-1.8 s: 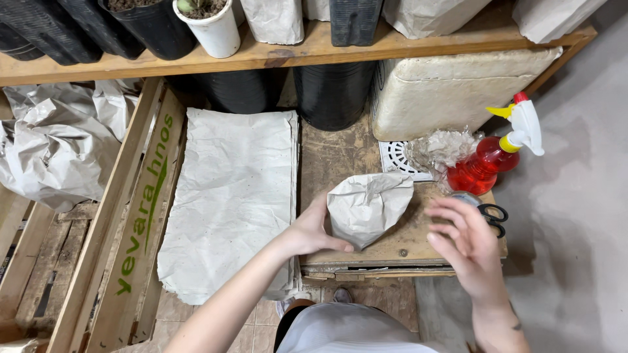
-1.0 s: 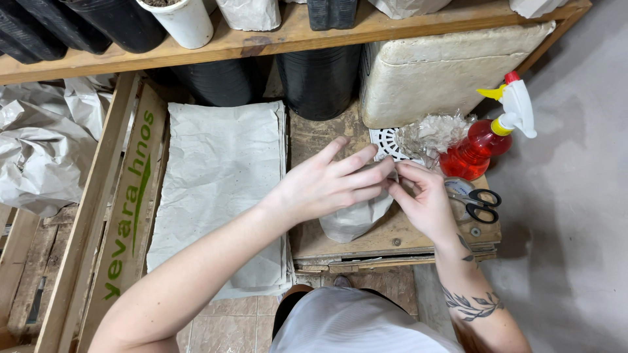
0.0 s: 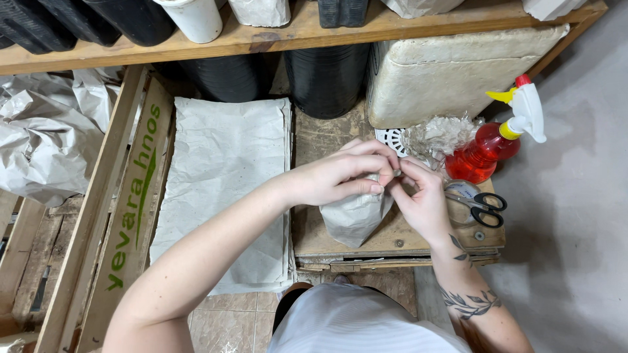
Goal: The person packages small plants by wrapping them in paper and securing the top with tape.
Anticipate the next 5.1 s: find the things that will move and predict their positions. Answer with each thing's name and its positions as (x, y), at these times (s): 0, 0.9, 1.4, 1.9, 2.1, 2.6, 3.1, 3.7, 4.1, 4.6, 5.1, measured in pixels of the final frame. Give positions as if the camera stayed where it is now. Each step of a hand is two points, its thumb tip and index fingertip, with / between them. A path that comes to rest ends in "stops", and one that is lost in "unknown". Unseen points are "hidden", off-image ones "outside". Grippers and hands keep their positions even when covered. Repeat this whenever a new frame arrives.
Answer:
sheet of off-white wrapping paper: (355, 212) (366, 202) (373, 193) (370, 185) (370, 185) (372, 188) (369, 192) (367, 195) (367, 188) (358, 208) (356, 207)
left hand: (388, 190)/(383, 188) (368, 201)/(380, 162) (369, 201)/(370, 197) (387, 215)/(379, 196) (381, 204)/(377, 201) (370, 200)/(371, 200) (360, 194)/(363, 198) (351, 187)/(356, 192) (373, 202)/(373, 200) (377, 166)/(374, 164) (385, 173)/(382, 173)
right hand: (386, 175)/(387, 175) (387, 194)/(387, 193) (389, 203)/(398, 185) (390, 184)/(390, 196) (390, 186)/(388, 199) (388, 184)/(388, 196) (385, 186)/(386, 198) (388, 184)/(387, 191) (386, 185)/(394, 181) (387, 177)/(391, 175) (380, 188)/(379, 195)

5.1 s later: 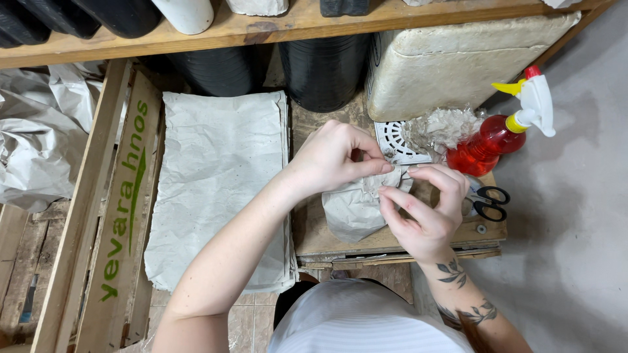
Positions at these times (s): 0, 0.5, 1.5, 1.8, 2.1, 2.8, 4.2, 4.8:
sheet of off-white wrapping paper: (359, 204) (356, 203) (367, 192) (362, 192) (362, 190) (360, 192) (371, 196) (433, 232)
left hand: (388, 168)/(386, 169) (383, 161)/(377, 161) (342, 195)/(340, 181) (339, 193)/(349, 167) (349, 204)/(358, 154) (352, 173)/(368, 148) (316, 161)/(309, 159) (390, 226)/(402, 214)
right hand: (383, 184)/(383, 192) (381, 197)/(378, 203) (447, 110)/(448, 106) (434, 119)/(432, 123) (441, 115)/(444, 112) (372, 176)/(370, 158) (436, 208)/(438, 197) (559, 221)/(472, 167)

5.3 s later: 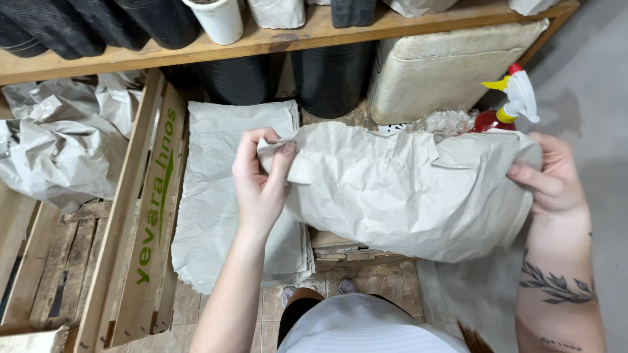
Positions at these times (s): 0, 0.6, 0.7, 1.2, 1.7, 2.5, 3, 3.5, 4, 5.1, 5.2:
sheet of off-white wrapping paper: (400, 190) (298, 173) (254, 191) (244, 192) (251, 191) (238, 183) (237, 193) (235, 191) (244, 192) stops
left hand: (289, 143)/(279, 149) (176, 226)/(175, 221) (179, 245)/(185, 237) (204, 276)/(207, 261) (214, 275)/(217, 277) (223, 268)/(235, 284) (222, 267)/(227, 294) (225, 267)/(238, 279) (229, 270)/(241, 290) (300, 252)/(293, 258) (317, 234)/(320, 224)
right hand: (511, 168)/(517, 157) (405, 163)/(395, 108) (392, 218)/(336, 136) (288, 142)/(289, 111) (293, 157)/(305, 138) (215, 212)/(210, 181) (205, 154)/(215, 129) (192, 185)/(198, 150) (236, 184)/(235, 154) (326, 262)/(326, 257) (365, 243)/(363, 240)

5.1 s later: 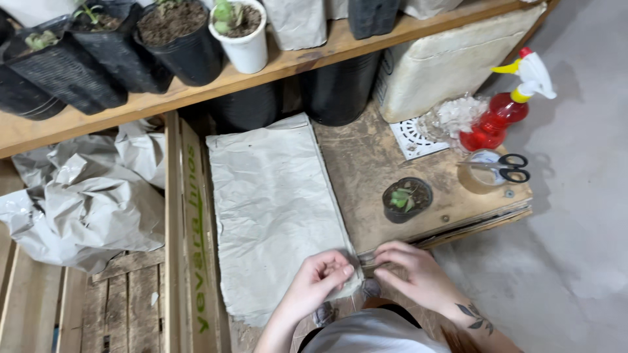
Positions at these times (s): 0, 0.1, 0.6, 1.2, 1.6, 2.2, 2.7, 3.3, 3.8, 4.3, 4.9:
small succulent in a black pot: (406, 199) (406, 199) (399, 202) (386, 196) (351, 207) (134, 283) outside outside outside outside outside
left hand: (353, 268)/(347, 276) (364, 247)/(362, 236) (408, 221)/(383, 195) (399, 220)/(367, 185) (370, 230)/(328, 202) outside/(118, 297) outside outside outside outside outside
right hand: (377, 272)/(375, 267) (408, 245)/(404, 242) (401, 225)/(401, 185) (383, 225)/(391, 178) (344, 230)/(348, 183) (173, 308)/(148, 242) (29, 229)/outside (10, 153)/(18, 70) (39, 129)/(28, 67) (32, 139)/(26, 80) (54, 320)/(29, 253)

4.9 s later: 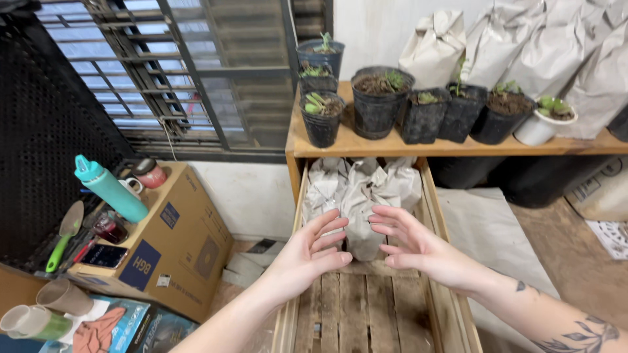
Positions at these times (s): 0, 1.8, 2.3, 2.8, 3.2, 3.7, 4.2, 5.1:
paper-wrapped plant with torn top: (365, 216) (359, 210) (357, 212) (361, 217) (362, 220) (360, 220) (364, 220) (447, 179)
right hand: (387, 262)/(372, 211) (359, 247)/(371, 217) (357, 238)/(370, 210) (364, 243)/(373, 213) (395, 252)/(378, 222) (387, 245)/(370, 234) (392, 246)/(377, 235) (470, 220)/(453, 210)

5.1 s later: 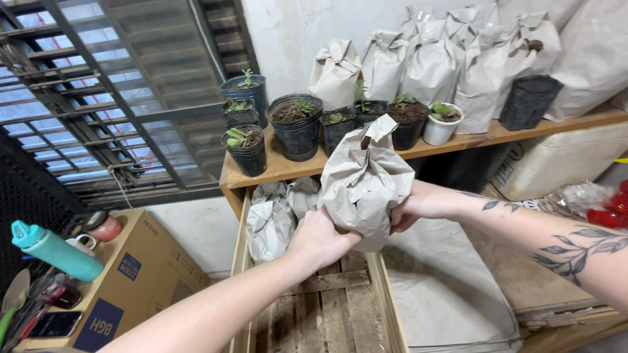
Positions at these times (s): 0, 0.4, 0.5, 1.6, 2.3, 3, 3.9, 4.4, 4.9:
paper-wrapped plant with torn top: (365, 188) (437, 192) (455, 193) (538, 235) (544, 249) (539, 257) (575, 247) stops
left hand: (358, 236)/(343, 223) (429, 236)/(409, 229) (449, 238)/(426, 229) (557, 267)/(515, 260) (550, 283)/(509, 276) (538, 291)/(517, 258) (567, 206)/(566, 206) (566, 207)/(567, 208) (573, 212)/(564, 215)
right hand: (391, 222)/(379, 215) (459, 229)/(444, 223) (477, 231)/(461, 225) (561, 263)/(540, 251) (572, 274)/(552, 262) (557, 278)/(539, 267) (582, 218)/(589, 192) (573, 222)/(590, 195) (577, 223)/(603, 189)

